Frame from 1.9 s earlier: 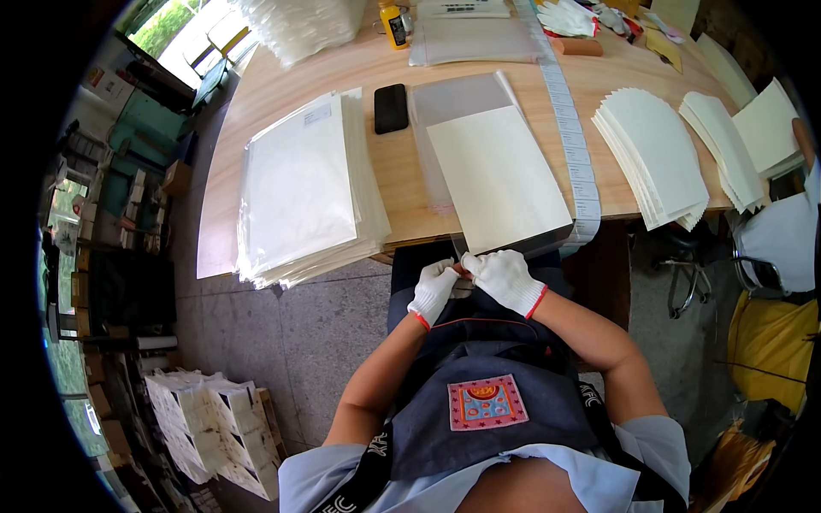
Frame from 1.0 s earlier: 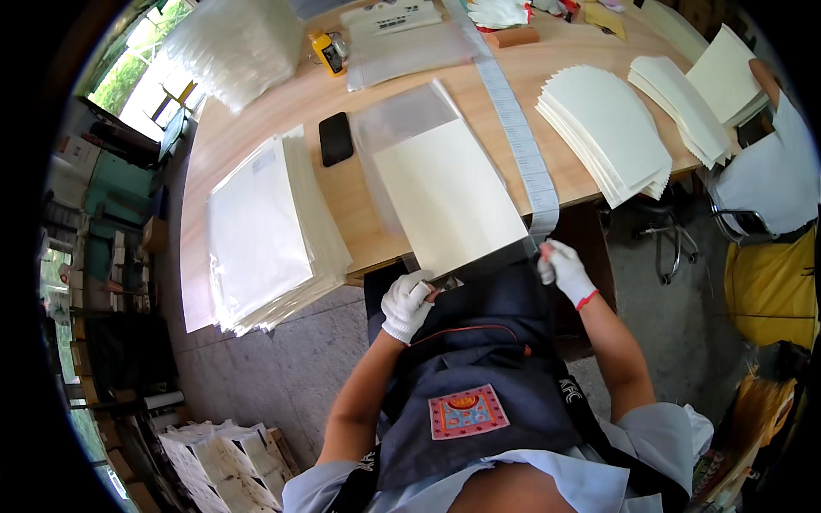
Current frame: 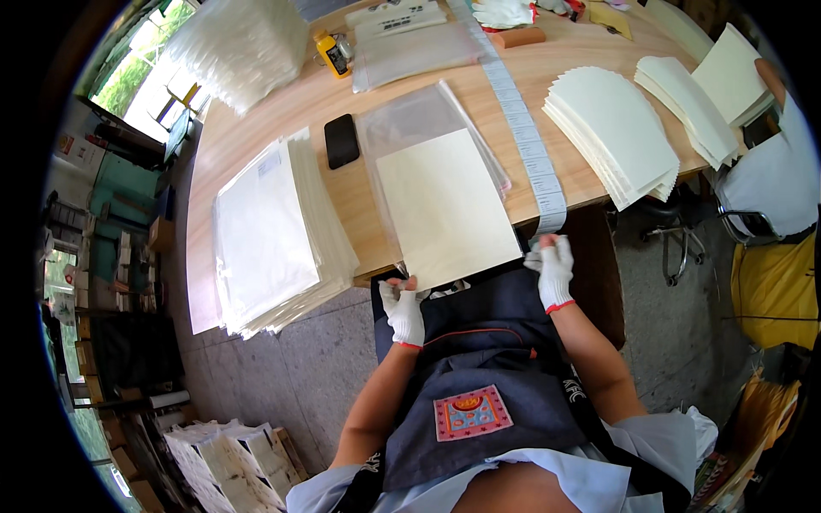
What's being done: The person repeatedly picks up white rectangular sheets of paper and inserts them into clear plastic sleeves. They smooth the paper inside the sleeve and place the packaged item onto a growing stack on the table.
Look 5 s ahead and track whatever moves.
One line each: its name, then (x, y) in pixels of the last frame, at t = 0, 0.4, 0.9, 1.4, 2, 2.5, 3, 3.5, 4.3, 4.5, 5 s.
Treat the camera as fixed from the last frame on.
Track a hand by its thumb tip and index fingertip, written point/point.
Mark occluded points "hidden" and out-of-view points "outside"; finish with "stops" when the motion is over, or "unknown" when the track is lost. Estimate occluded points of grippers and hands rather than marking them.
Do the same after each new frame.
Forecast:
white paper sheet: (446, 208) (449, 207) (449, 207) (444, 219) (446, 247) (357, 220) (273, 230) (262, 229) stops
clear plastic sleeve: (444, 209) (447, 208) (447, 208) (442, 219) (443, 248) (357, 220) (271, 230) (261, 230) stops
white paper sheet: hidden hidden hidden hidden hidden hidden hidden (628, 127) (610, 159) (526, 246) (503, 227)
long blue strip of labels: (526, 137) (536, 138) (517, 131) (511, 120) stops
small printed label sticker: hidden hidden (557, 291) (490, 246) (445, 181) (357, 167) (269, 160) stops
left hand: (407, 280)/(400, 280) (491, 285)/(499, 281) (544, 275)/(547, 278) (409, 290)/(410, 290) (422, 322)/(425, 318) (319, 309)/(313, 291) (248, 310)/(232, 293) (340, 328)/(330, 315) (428, 221)/(431, 204) (413, 215)/(419, 200) (409, 218)/(419, 202)
right hand: (543, 238)/(542, 240) (561, 247)/(565, 236) (564, 300)/(571, 292) (505, 238)/(504, 238) (465, 180)/(475, 165) (441, 244)/(449, 257) (383, 210)/(385, 221) (651, 185)/(646, 193) (654, 217)/(653, 209) (609, 260)/(593, 252) (562, 281)/(554, 273)

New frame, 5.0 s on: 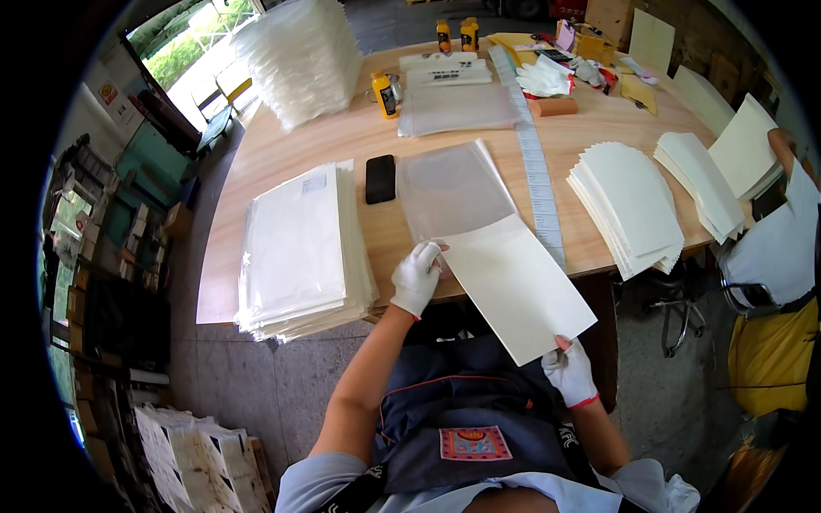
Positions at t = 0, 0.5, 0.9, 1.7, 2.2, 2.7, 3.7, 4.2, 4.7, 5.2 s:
white paper sheet: (516, 285) (506, 276) (456, 237) (452, 243) (453, 253) (445, 257) (446, 258) (440, 275) (447, 304) (384, 267)
clear plastic sleeve: (457, 201) (457, 218) (456, 236) (454, 246) (453, 258) (442, 258) (444, 260) (438, 276) (444, 304) (384, 267)
long blue strip of labels: (539, 182) (539, 182) (539, 182) (539, 182) (539, 182) (539, 182) (544, 211) (537, 179) stops
small printed label sticker: hidden hidden hidden hidden hidden hidden (557, 327) (482, 305) (462, 245) (411, 225)
left hand: (431, 264)/(443, 250) (474, 290)/(477, 285) (460, 320)/(466, 320) (430, 326)/(437, 331) (421, 338)/(417, 330) (413, 320)/(406, 323) (544, 323)/(546, 324) (408, 345)/(405, 343) (416, 372)/(417, 369) (341, 338)/(341, 324)
right hand: (562, 340)/(555, 332) (547, 322)/(542, 316) (518, 300)/(502, 296) (473, 323)/(474, 321) (565, 339)/(575, 333) (508, 289)/(520, 289) (562, 347)/(568, 337) (494, 300)/(496, 300) (470, 241)/(481, 230) (453, 314)/(448, 319)

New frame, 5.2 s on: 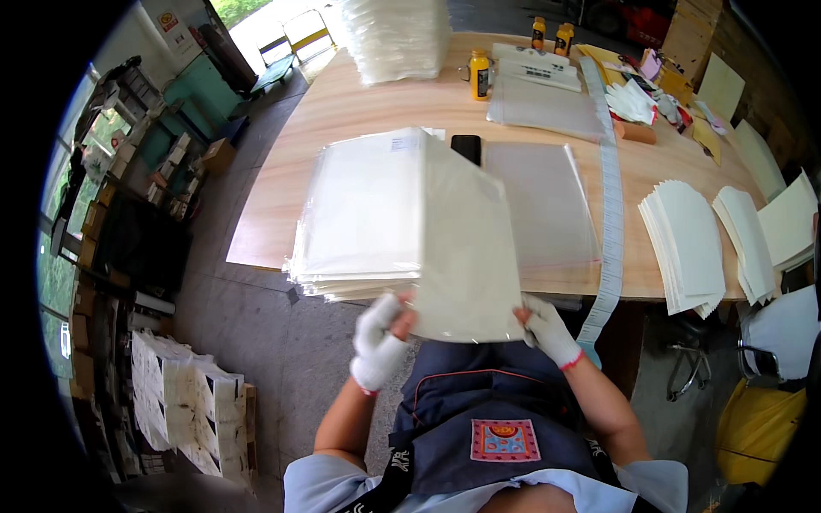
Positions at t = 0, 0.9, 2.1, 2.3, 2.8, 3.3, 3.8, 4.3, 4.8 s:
white paper sheet: (467, 246) (370, 202) stops
clear plastic sleeve: (467, 246) (369, 201) stops
white paper sheet: hidden (697, 242) (592, 314) (579, 316) (575, 292) (564, 284) (538, 237) (539, 239) (537, 248)
clear plastic sleeve: (541, 205) (541, 205) (544, 199) (545, 202) (550, 207) (549, 215) (537, 239) (540, 241) (535, 252)
small printed label sticker: (492, 211) (400, 146) stops
left hand: (411, 311)/(411, 296) (295, 270)/(294, 251) (499, 253)/(506, 244) (494, 249)/(503, 239) (506, 263)/(491, 237) (527, 320)/(530, 320) (495, 313)/(497, 318) (486, 312)/(494, 315) (466, 322)/(461, 314)
right hand: (517, 309)/(509, 312) (693, 298)/(689, 298) (652, 351)/(638, 336) (631, 355)/(617, 340) (597, 353)/(594, 343) (588, 339)/(581, 333) (537, 323)/(528, 320) (504, 324)/(507, 319) (610, 410)/(616, 407)

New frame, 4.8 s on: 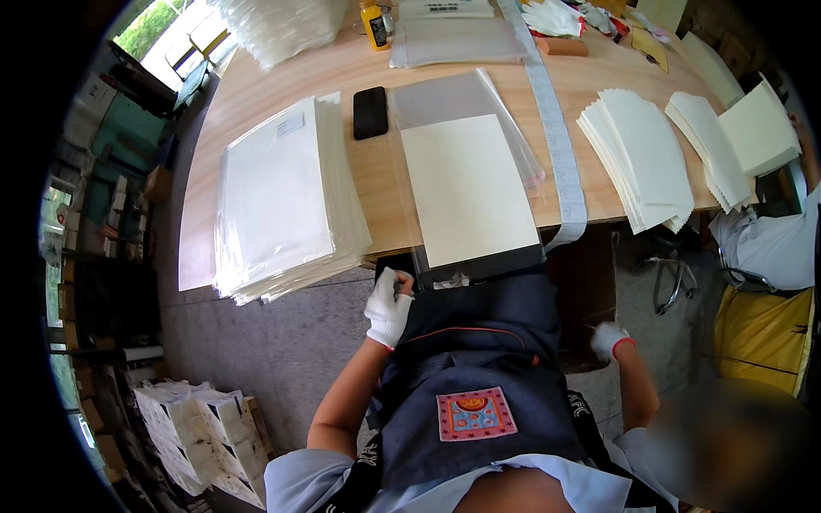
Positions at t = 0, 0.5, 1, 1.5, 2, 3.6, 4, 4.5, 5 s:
white paper sheet: (468, 189) (464, 193) (457, 197) (457, 197) (457, 197) (275, 192) stops
clear plastic sleeve: (466, 194) (462, 194) (454, 199) (454, 199) (454, 199) (273, 193) stops
long blue strip of labels: (552, 119) (552, 119) (552, 119) (555, 140) (548, 119) stops
small printed label sticker: hidden hidden hidden (570, 282) (473, 256) (291, 125) stops
left hand: (411, 283)/(404, 276) (421, 266)/(413, 269) (430, 285)/(436, 278) (548, 272)/(550, 273) (468, 273)/(472, 268) (238, 270)/(230, 252) (226, 272)/(211, 258) (357, 256)/(357, 236) (458, 219)/(457, 188)
right hand: (594, 341)/(601, 337) (520, 244)/(533, 244) (568, 249)/(580, 236) (574, 292)/(581, 284) (484, 250)/(481, 247) (337, 198)/(353, 195) outside unknown

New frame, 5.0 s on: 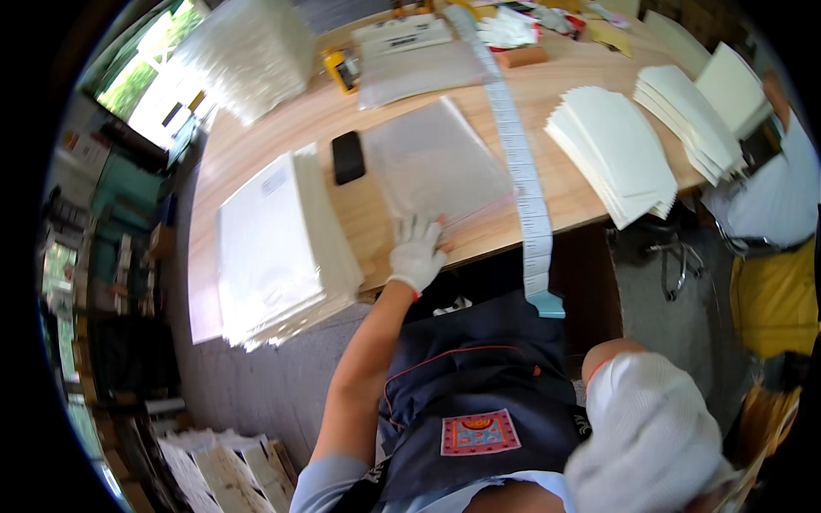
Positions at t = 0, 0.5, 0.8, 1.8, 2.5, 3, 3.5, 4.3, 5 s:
white paper sheet: hidden (629, 148) (626, 138) (515, 292) (509, 256) (496, 245) (458, 201) (451, 207) (448, 217)
clear plastic sleeve: (434, 167) (434, 167) (434, 167) (436, 165) (435, 167) (438, 171) (450, 196) (450, 210) (446, 220)
left hand: (443, 248)/(437, 219) (441, 249)/(434, 220) (441, 245)/(440, 219) (423, 245)/(428, 231) (435, 245)/(409, 226) (466, 275)/(468, 267) (445, 292)/(451, 292) (419, 297)/(426, 301) (422, 300)/(412, 299)
right hand: (676, 495)/(683, 483) (639, 188)/(630, 189) (662, 174)/(660, 176) (595, 305)/(575, 297) (563, 308)/(553, 304) (547, 295)/(540, 291) (499, 287)/(486, 288) (568, 249)/(567, 252) (515, 264)/(523, 260)

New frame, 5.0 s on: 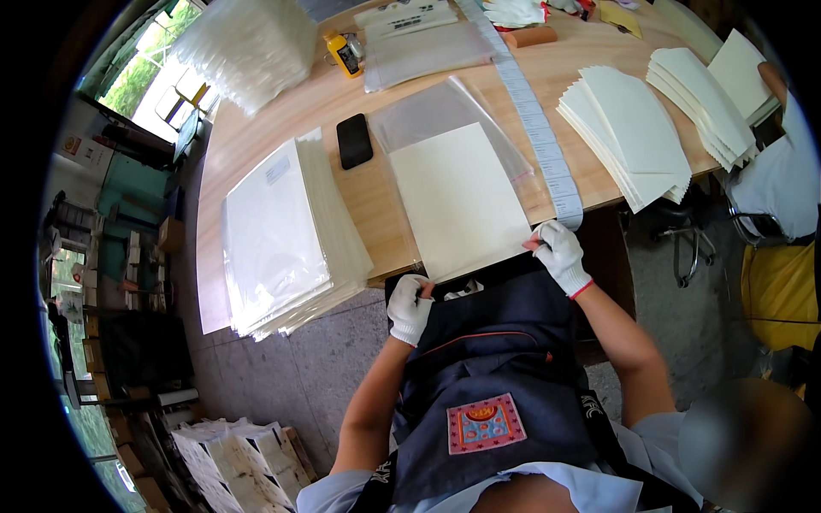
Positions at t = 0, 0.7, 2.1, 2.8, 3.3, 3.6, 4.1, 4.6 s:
white paper sheet: (459, 200) (450, 207) (450, 241) (452, 251) (276, 231) stops
clear plastic sleeve: (457, 203) (447, 208) (448, 242) (447, 252) (274, 232) stops
white paper sheet: hidden hidden hidden hidden hidden hidden (642, 130) (634, 111)
small printed label sticker: hidden hidden (476, 229) (463, 195) (279, 165) stops
left hand: (433, 285)/(423, 284) (416, 285)/(417, 277) (423, 313)/(422, 310) (407, 310)/(413, 305) (245, 316)/(237, 296) (247, 333)/(231, 313) (354, 334)/(344, 323) (443, 225)/(440, 207)
right hand: (528, 248)/(536, 244) (530, 245)/(535, 231) (488, 220)/(487, 220) (517, 278)/(523, 282) (326, 236)/(348, 241) (453, 194)/(449, 197) (648, 163)/(637, 166) (667, 162)/(666, 158)

